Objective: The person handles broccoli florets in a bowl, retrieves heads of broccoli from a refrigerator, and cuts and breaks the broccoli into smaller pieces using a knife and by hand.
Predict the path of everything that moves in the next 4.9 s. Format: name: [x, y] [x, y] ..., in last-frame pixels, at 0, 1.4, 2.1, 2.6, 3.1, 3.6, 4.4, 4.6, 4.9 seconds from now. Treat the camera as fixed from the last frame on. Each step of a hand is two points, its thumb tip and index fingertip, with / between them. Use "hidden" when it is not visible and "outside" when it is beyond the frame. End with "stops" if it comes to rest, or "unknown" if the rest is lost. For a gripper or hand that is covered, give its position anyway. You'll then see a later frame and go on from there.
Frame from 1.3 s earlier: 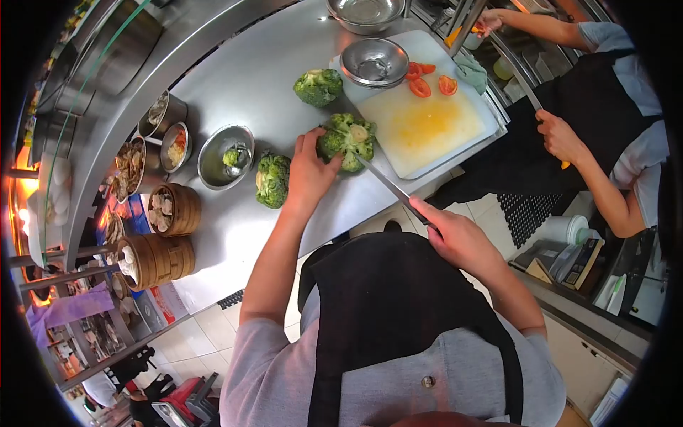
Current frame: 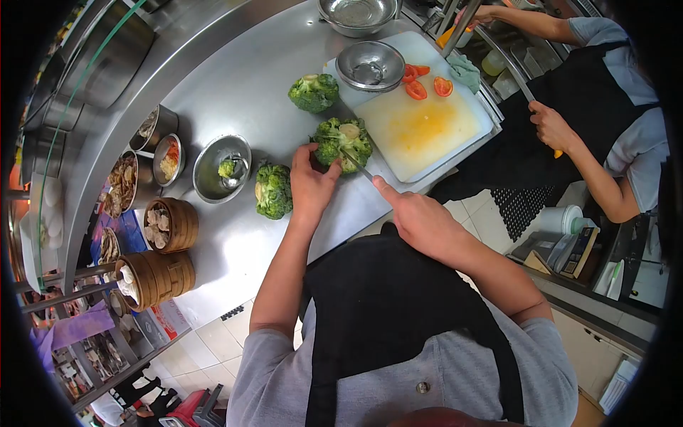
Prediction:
black-handled knife: [368, 176] [396, 179] [391, 184] [391, 185] [384, 182] [377, 182] [377, 180] [378, 180] [381, 187]
broccoli floret: hidden hidden [334, 158] [310, 146] [270, 128] stops
broccoli floret: hidden hidden hidden hidden hidden hidden hidden [321, 159] [269, 153]
left hand: [337, 162]/[316, 149] [333, 163]/[320, 147] [335, 171]/[322, 150] [302, 156]/[295, 135] [344, 168]/[327, 155] [343, 168]/[328, 156] [325, 173]/[316, 159] [315, 173]/[307, 157] [259, 167]/[250, 151]
right hand: [405, 218]/[384, 178] [419, 199]/[391, 169] [418, 207]/[390, 178] [433, 217]/[403, 183] [435, 212]/[404, 182] [422, 208]/[392, 179] [414, 203]/[385, 174] [415, 201]/[383, 173] [415, 211]/[386, 178]

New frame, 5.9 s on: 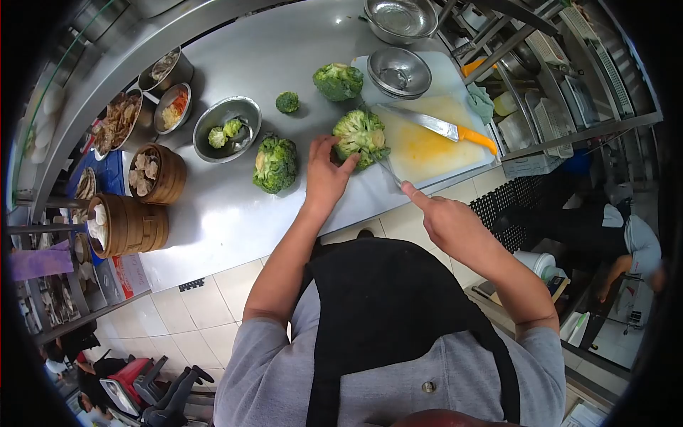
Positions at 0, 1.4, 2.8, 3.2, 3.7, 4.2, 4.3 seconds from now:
black-handled knife: [395, 177] [392, 181] [406, 193] [393, 177] [381, 171] [397, 171] [402, 174]
broccoli floret: hidden hidden hidden hidden [342, 139] [320, 129] [313, 123]
left hand: [354, 158]/[337, 140] [340, 154]/[334, 142] [362, 160]/[345, 143] [343, 151]/[333, 134] [343, 150]/[335, 132] [323, 137]/[319, 119] [321, 130]/[313, 112]
right hand: [434, 222]/[411, 184] [419, 202]/[393, 171] [442, 243]/[427, 207] [425, 224]/[410, 186] [400, 197]/[384, 163] [415, 193]/[400, 159] [422, 200]/[408, 165]

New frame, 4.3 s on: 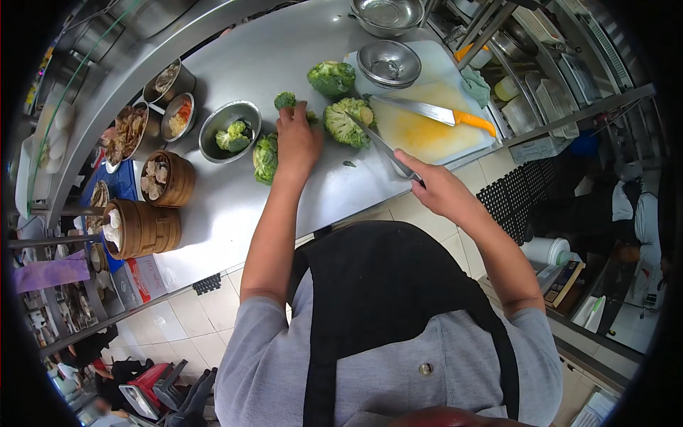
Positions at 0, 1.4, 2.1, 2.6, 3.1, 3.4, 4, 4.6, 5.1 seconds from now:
black-handled knife: [395, 159] [379, 144] [372, 141] [400, 169] [393, 161] [385, 153] [387, 159] [391, 166] [392, 166]
broccoli head: [348, 121] [349, 117] [353, 126] [355, 126] [356, 123] [356, 120] [356, 118] [357, 120] [367, 129]
broccoli floret: [309, 118] [291, 117] stops
broccoli floret: hidden hidden hidden hidden hidden hidden [335, 148] [316, 139] [300, 131]
left hand: [315, 124]/[306, 108] [341, 130]/[329, 115] [315, 130]/[316, 110] [346, 141]/[331, 116] [352, 138]/[331, 126] [352, 137]/[330, 121] [323, 150]/[328, 134] [333, 126]/[330, 95] [352, 138]/[338, 118]
right hand: [417, 183]/[399, 149] [405, 181]/[386, 146] [398, 171]/[380, 139] [426, 205]/[410, 169] [428, 200]/[405, 166] [426, 192]/[399, 158] [420, 189]/[399, 157] [421, 204]/[405, 172] [419, 207]/[406, 171]

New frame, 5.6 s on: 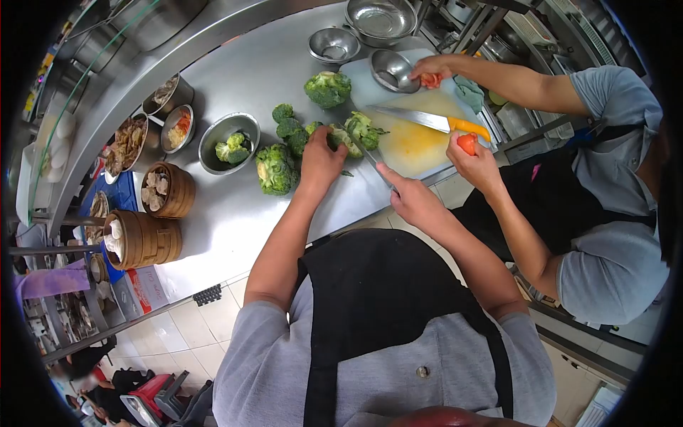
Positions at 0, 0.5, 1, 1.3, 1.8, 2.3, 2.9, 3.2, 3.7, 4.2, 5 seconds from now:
black-handled knife: [379, 170] [370, 155] [373, 161] [379, 168] [398, 179] [415, 193] [410, 201] [410, 192] [398, 186] [398, 180] [396, 187]
broccoli head: [359, 133] [359, 134] [359, 144] [359, 144] [359, 159] [368, 162] [362, 163] [362, 164] [358, 161] [356, 163] [352, 164]
broccoli floret: hidden [337, 138] [255, 123] [248, 142] [248, 142] hidden hidden hidden hidden hidden hidden
left hand: [342, 145]/[330, 132] [342, 148]/[331, 135] [256, 132]/[245, 117] [336, 142]/[327, 122] [351, 179]/[340, 165] [358, 156]/[357, 135] [347, 165]/[336, 146] [348, 168]/[337, 153] [344, 166]/[332, 152] [339, 164]/[329, 151] [302, 142]/[307, 127]
right hand: [395, 196]/[382, 163] [391, 184]/[373, 154] [398, 191]/[383, 160] [402, 202]/[388, 168] [426, 222]/[414, 186] [436, 225]/[425, 191] [428, 219]/[408, 188] [429, 207]/[404, 176] [416, 201]/[393, 170] [418, 192]/[391, 164] [415, 204]/[394, 174]

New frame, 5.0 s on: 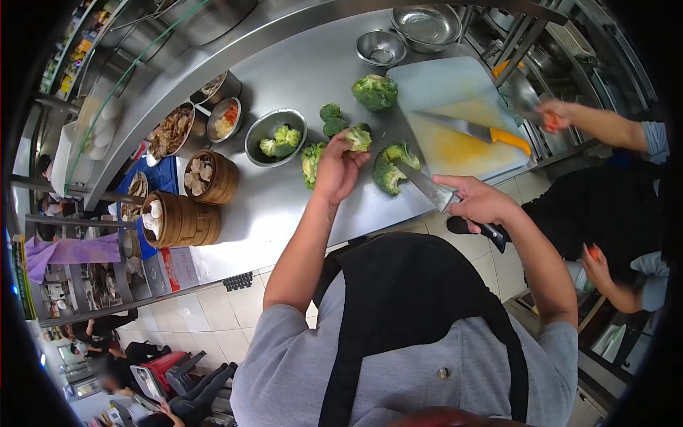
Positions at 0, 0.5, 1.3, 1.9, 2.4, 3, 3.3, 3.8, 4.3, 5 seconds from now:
black-handled knife: [435, 193] [423, 205] [433, 200] [405, 170] [406, 161] [435, 186] [430, 198] [414, 187] [415, 177] [443, 193]
broccoli head: [395, 168] [392, 176] [388, 165] [387, 166] [394, 167] [394, 153] [394, 154] [393, 151] [397, 162] [402, 171]
broccoli floret: [357, 138] [289, 135] hidden hidden hidden hidden hidden hidden hidden hidden
broccoli floret: hidden hidden hidden [375, 165] [362, 130] [345, 91] stops
broccoli floret: hidden hidden hidden hidden hidden hidden hidden [372, 155] [329, 129] hidden
left hand: [347, 142]/[353, 128] [376, 163]/[386, 136] [379, 173]/[372, 155] [378, 172]/[372, 153] [362, 137]/[352, 114] [388, 170]/[379, 149] [382, 172]/[378, 150] [375, 163]/[370, 144] [337, 136]/[328, 121] [395, 171]/[383, 148]
right hand: [452, 212]/[435, 180] [444, 231]/[426, 198] [452, 227]/[438, 191] [415, 188]/[403, 156] [415, 184]/[407, 151] [451, 211]/[440, 176] [450, 229]/[436, 196] [425, 212]/[413, 183] [426, 199]/[415, 167] [452, 215]/[444, 182]

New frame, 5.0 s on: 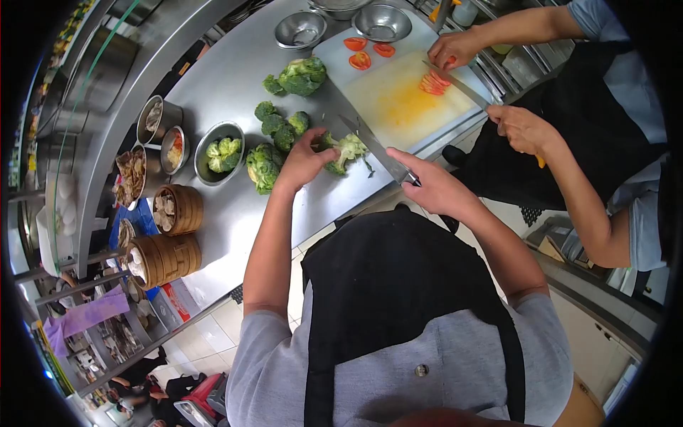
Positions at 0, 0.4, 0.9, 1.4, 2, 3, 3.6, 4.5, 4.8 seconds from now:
black-handled knife: [391, 163] [394, 181] [369, 166] [365, 161] [366, 164] [393, 179] [389, 183] [403, 179] [405, 180]
broccoli floret: hidden hidden hidden [295, 128] [225, 152] hidden hidden hidden hidden
left hand: [337, 153]/[323, 132] [341, 171]/[331, 136] [341, 165]/[324, 133] [289, 124]/[292, 117] [318, 149]/[300, 133] [344, 171]/[329, 159] [347, 163]/[331, 154] [336, 150]/[319, 127] [351, 165]/[331, 147]
right hand: [406, 186]/[390, 151] [418, 202]/[394, 165] [384, 182]/[364, 150] [382, 181]/[362, 148] [385, 185]/[366, 154] [421, 202]/[396, 170] [407, 199]/[386, 168] [422, 202]/[403, 169] [426, 203]/[407, 170]

